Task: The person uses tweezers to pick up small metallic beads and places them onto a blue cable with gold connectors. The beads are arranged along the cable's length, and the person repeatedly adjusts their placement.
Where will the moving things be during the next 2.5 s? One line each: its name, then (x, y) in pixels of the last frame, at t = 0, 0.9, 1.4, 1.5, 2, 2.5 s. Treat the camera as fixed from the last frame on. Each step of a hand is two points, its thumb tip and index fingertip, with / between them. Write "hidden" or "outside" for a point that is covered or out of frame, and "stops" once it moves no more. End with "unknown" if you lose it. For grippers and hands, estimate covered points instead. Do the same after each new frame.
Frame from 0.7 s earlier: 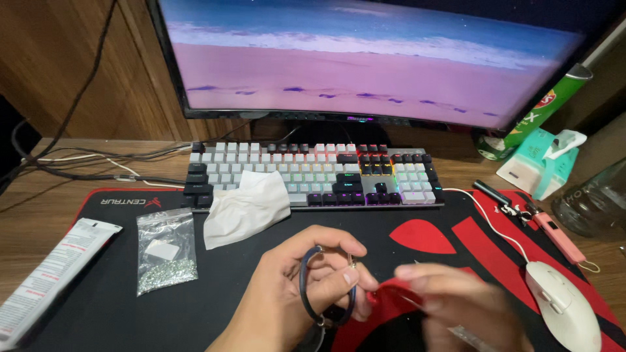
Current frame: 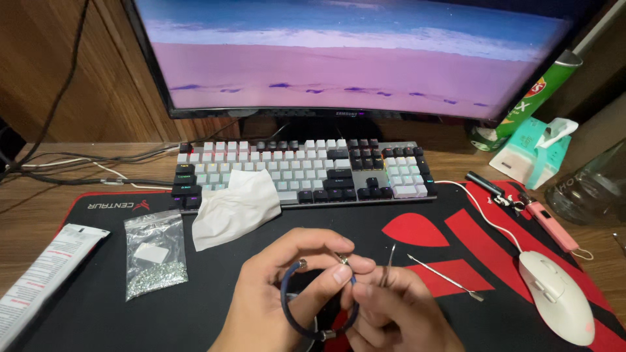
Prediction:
blue cable bracelet with metal connectors: (319, 297) (326, 301) (324, 302) (323, 304) (323, 304) (309, 309)
metal tweezers: (386, 271) (391, 269) (391, 270) (391, 270) (393, 272) (387, 286)
left hand: (344, 267)/(349, 251) (352, 273)/(352, 259) (351, 275)/(353, 260) (351, 275)/(355, 261) (350, 275)/(355, 264) (344, 271)/(351, 275)
right hand: (358, 285)/(350, 299) (363, 286)/(355, 310) (363, 286)/(363, 301) (363, 287)/(354, 310) (362, 288)/(354, 310) (348, 303)/(371, 329)

